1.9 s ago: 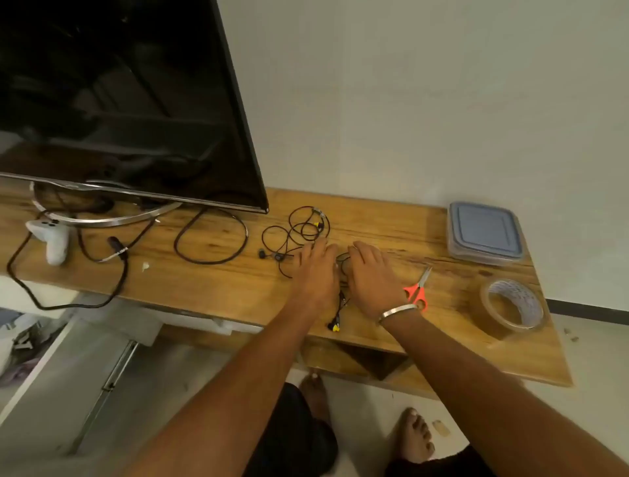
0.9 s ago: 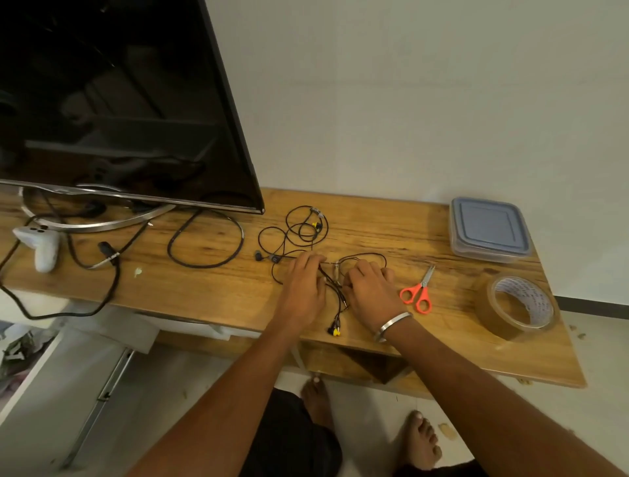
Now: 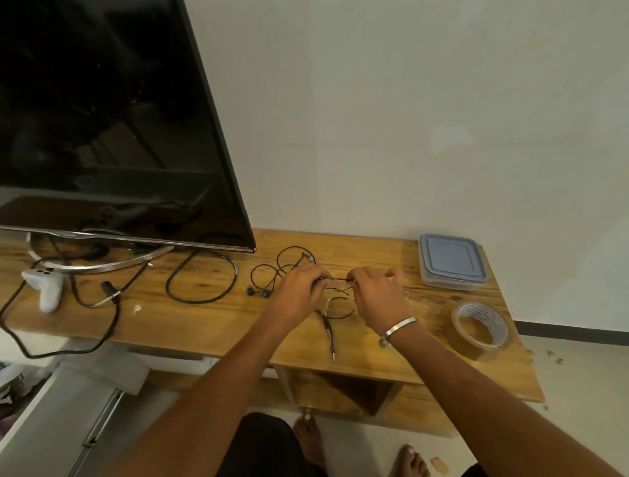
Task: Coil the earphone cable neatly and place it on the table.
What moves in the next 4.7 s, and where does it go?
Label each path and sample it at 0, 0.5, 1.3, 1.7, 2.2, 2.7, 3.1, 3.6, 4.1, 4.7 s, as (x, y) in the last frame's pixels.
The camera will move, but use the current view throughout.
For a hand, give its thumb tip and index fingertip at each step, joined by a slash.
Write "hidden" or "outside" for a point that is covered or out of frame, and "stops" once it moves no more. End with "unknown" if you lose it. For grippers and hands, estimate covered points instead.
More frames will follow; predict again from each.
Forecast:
black earphones with yellow earbuds: (337, 295) (343, 261) (358, 232) (356, 246) (341, 281) (343, 297) (341, 290) (330, 288) (341, 295) (340, 294)
left hand: (329, 278)/(332, 278) (310, 259)/(313, 261) (302, 237)/(306, 238) (281, 238)/(285, 236) (291, 243)/(299, 243) (323, 260)/(327, 266) (309, 259)/(316, 260) (322, 275)/(333, 266) (334, 276)/(339, 284) (338, 272)/(344, 283)
right hand: (357, 282)/(349, 278) (385, 262)/(380, 263) (423, 228)/(421, 231) (435, 253)/(431, 257) (385, 279)/(382, 256) (369, 260)/(356, 250) (361, 277)/(360, 261) (327, 300)/(333, 286) (348, 279)/(344, 278) (348, 281)/(345, 268)

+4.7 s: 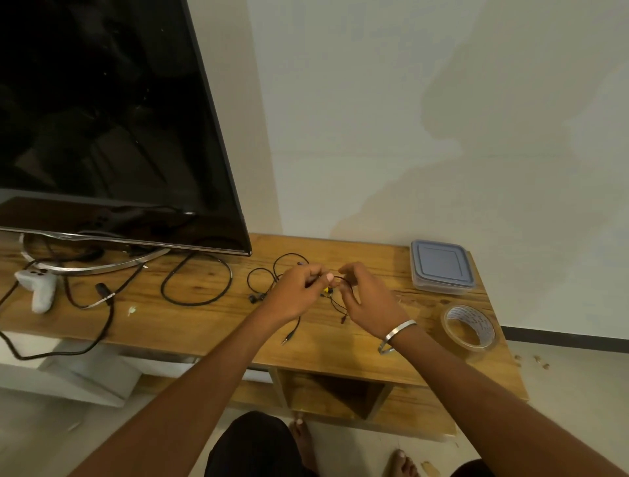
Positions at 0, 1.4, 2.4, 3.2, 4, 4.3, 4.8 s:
black earphones with yellow earbuds: (334, 295) (341, 264) (350, 258) (354, 256) (349, 259) (355, 259) (304, 314)
left hand: (332, 274)/(337, 286) (320, 263)/(324, 273) (322, 254)/(325, 263) (329, 252)/(330, 262) (342, 256)/(343, 266) (336, 256)/(335, 265) (352, 270)/(349, 275)
right hand: (341, 284)/(339, 271) (381, 264)/(374, 265) (389, 261)/(385, 263) (390, 261)/(383, 261) (369, 265)/(356, 259) (392, 263)/(381, 259) (348, 273)/(342, 264)

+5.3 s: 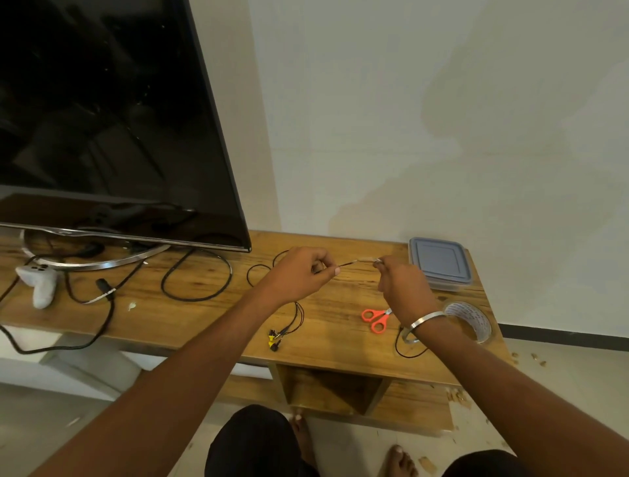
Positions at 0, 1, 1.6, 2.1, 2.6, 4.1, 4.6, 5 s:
black earphones with yellow earbuds: (349, 263) (341, 274) (353, 277) (348, 273) (351, 284) (336, 292) (326, 311) (336, 306)
left hand: (339, 268)/(335, 273) (344, 279)/(338, 273) (334, 270)/(337, 278) (334, 274)/(337, 284) (335, 272)/(339, 285) (322, 246)/(338, 249) (330, 263)/(341, 266) (330, 288)/(335, 295)
right hand: (378, 263)/(377, 265) (358, 275)/(348, 273) (363, 295)/(358, 256) (363, 271)/(348, 265) (362, 281)/(362, 257) (338, 308)/(333, 318) (332, 319)/(329, 313) (341, 306)/(335, 305)

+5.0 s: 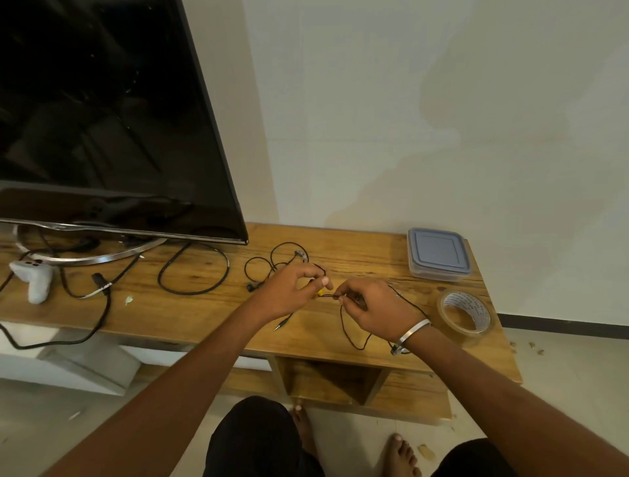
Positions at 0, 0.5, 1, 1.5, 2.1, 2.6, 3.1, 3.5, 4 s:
black earphones with yellow earbuds: (334, 297) (341, 300) (330, 295) (336, 285) (321, 299) (338, 291) (341, 299) (335, 271) (328, 295)
left hand: (329, 279)/(333, 286) (337, 292)/(343, 299) (336, 284)/(333, 299) (335, 257)/(339, 273) (328, 267)/(335, 279) (333, 297)/(337, 312) (343, 272)/(345, 290) (334, 245)/(346, 257) (328, 287)/(335, 297)
right hand: (340, 298)/(334, 296) (340, 287)/(339, 286) (349, 275)/(345, 276) (353, 301)/(331, 287) (331, 305)/(326, 311) (348, 277)/(345, 284) (360, 282)/(353, 286) (337, 303)/(334, 314) (337, 295)/(334, 305)

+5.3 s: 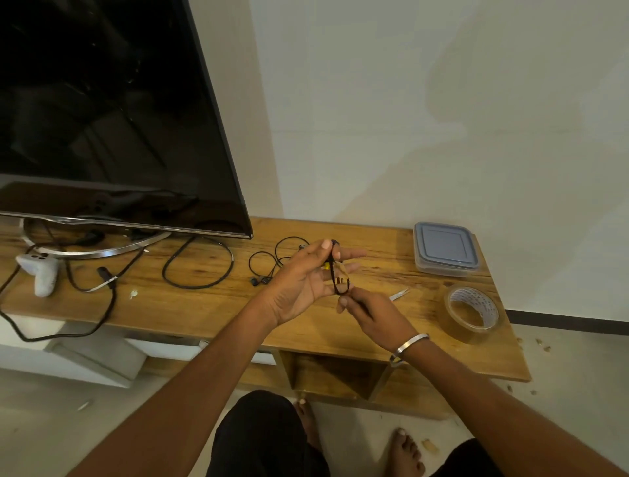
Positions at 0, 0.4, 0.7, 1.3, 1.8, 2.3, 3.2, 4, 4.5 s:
black earphones with yellow earbuds: (337, 269) (329, 294) (330, 291) (328, 318) (328, 316) (330, 312) (342, 300) (370, 263) (369, 259)
left hand: (335, 242)/(339, 261) (339, 267)/(342, 281) (333, 282)/(330, 298) (334, 286)/(325, 304) (329, 278)/(321, 297) (327, 281)/(321, 300) (336, 278)/(340, 285) (362, 249)/(360, 252) (363, 248)/(359, 240)
right hand: (342, 298)/(338, 310) (334, 303)/(325, 309) (337, 297)/(329, 298) (344, 292)/(337, 291) (343, 292)/(332, 287) (338, 306)/(331, 306) (356, 283)/(346, 277) (383, 249)/(376, 248) (381, 251)/(377, 247)

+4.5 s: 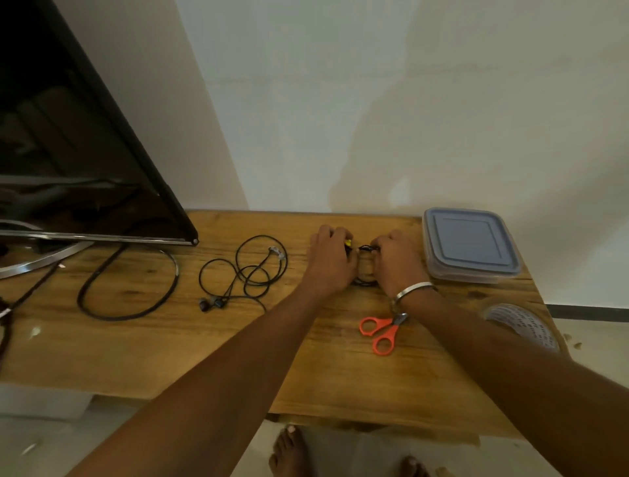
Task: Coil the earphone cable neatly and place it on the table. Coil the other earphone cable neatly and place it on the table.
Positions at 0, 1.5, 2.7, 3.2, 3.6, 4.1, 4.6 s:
black earphones with dark earbuds: (246, 272) (241, 277) (236, 286) (238, 293) (268, 283) (265, 283) (315, 294)
left hand: (355, 247)/(350, 235) (241, 349)/(243, 343) (275, 373)/(288, 367) (260, 334)/(274, 337) (283, 313)/(294, 325) (305, 316)/(310, 327) (299, 303)/(305, 317)
right hand: (379, 251)/(375, 244) (253, 347)/(253, 336) (276, 331)/(272, 347) (289, 322)/(289, 337) (356, 331)/(351, 335) (338, 309)/(326, 310) (353, 331)/(351, 300)

